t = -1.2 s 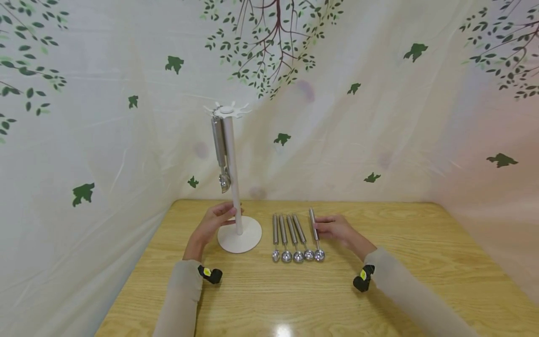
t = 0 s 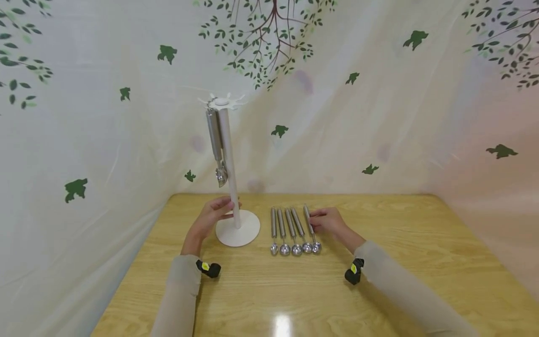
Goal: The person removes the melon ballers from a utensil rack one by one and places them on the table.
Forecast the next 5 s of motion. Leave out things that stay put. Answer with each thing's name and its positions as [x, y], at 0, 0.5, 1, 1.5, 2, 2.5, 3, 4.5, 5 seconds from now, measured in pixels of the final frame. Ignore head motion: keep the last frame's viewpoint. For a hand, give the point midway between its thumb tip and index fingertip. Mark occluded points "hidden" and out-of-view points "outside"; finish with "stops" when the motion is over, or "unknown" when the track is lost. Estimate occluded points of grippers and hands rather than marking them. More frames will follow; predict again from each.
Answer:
right hand: [309, 218] [307, 219] [308, 219] [309, 218] [311, 217] [309, 208] [300, 187] [242, 140] [234, 137]

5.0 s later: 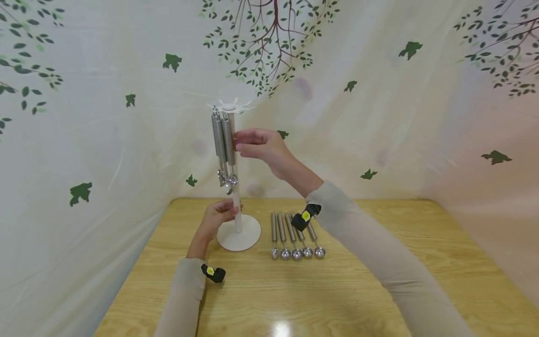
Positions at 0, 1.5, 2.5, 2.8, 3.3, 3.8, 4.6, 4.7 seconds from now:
steel melon baller with fluted oval bowl: [230, 154] [230, 155] [230, 155] [230, 155] [229, 152] [228, 151] [245, 168] [249, 171]
right hand: [237, 142] [231, 145] [231, 146] [231, 146] [231, 143] [229, 143] [245, 161] [249, 164]

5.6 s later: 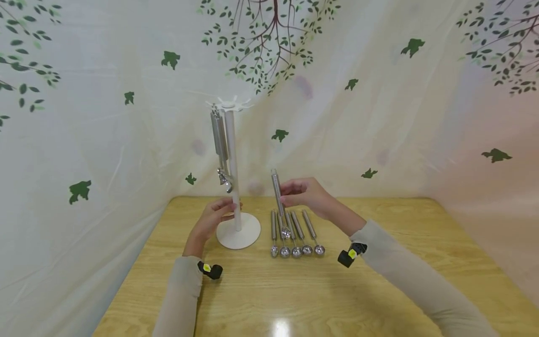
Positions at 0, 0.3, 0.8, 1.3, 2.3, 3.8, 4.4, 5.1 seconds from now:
steel melon baller with fluted oval bowl: [280, 206] [292, 215] [314, 223] [328, 218] [331, 228] [323, 231] stops
right hand: [280, 196] [291, 204] [314, 212] [328, 209] [330, 217] [322, 221] stops

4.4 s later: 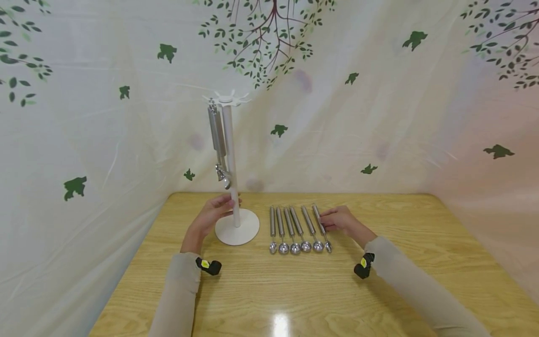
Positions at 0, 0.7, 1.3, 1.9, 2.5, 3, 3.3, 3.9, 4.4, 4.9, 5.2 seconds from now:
right hand: [320, 219] [320, 219] [321, 220] [322, 220] [321, 220] [321, 220] [321, 220] [322, 217] [309, 196] [279, 176] [265, 165]

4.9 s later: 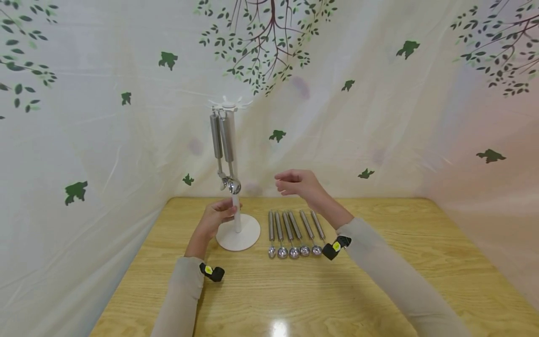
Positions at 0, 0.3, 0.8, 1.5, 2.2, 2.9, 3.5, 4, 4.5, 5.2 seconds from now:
large steel scoop with hanging loop: [228, 154] [228, 154] [228, 154] [227, 155] [223, 157] [222, 159] stops
right hand: [277, 180] [264, 169] [246, 156] [234, 146] [228, 146] [226, 143] [223, 142] stops

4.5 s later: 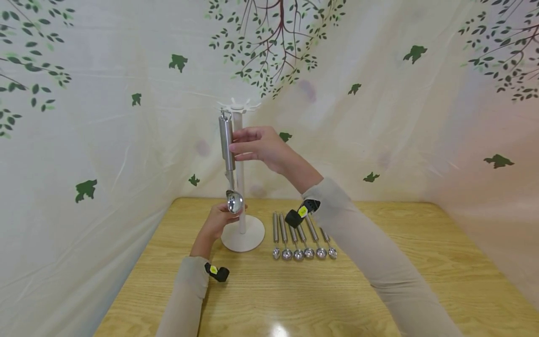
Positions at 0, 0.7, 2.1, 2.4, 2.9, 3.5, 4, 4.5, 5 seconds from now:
large steel scoop with hanging loop: [230, 162] [228, 161] [289, 201] [304, 207] [325, 221] [341, 228] [344, 231] [343, 234] [342, 238]
right hand: [231, 143] [228, 143] [287, 183] [302, 191] [324, 203] [340, 211] [343, 214] [341, 218] [339, 220]

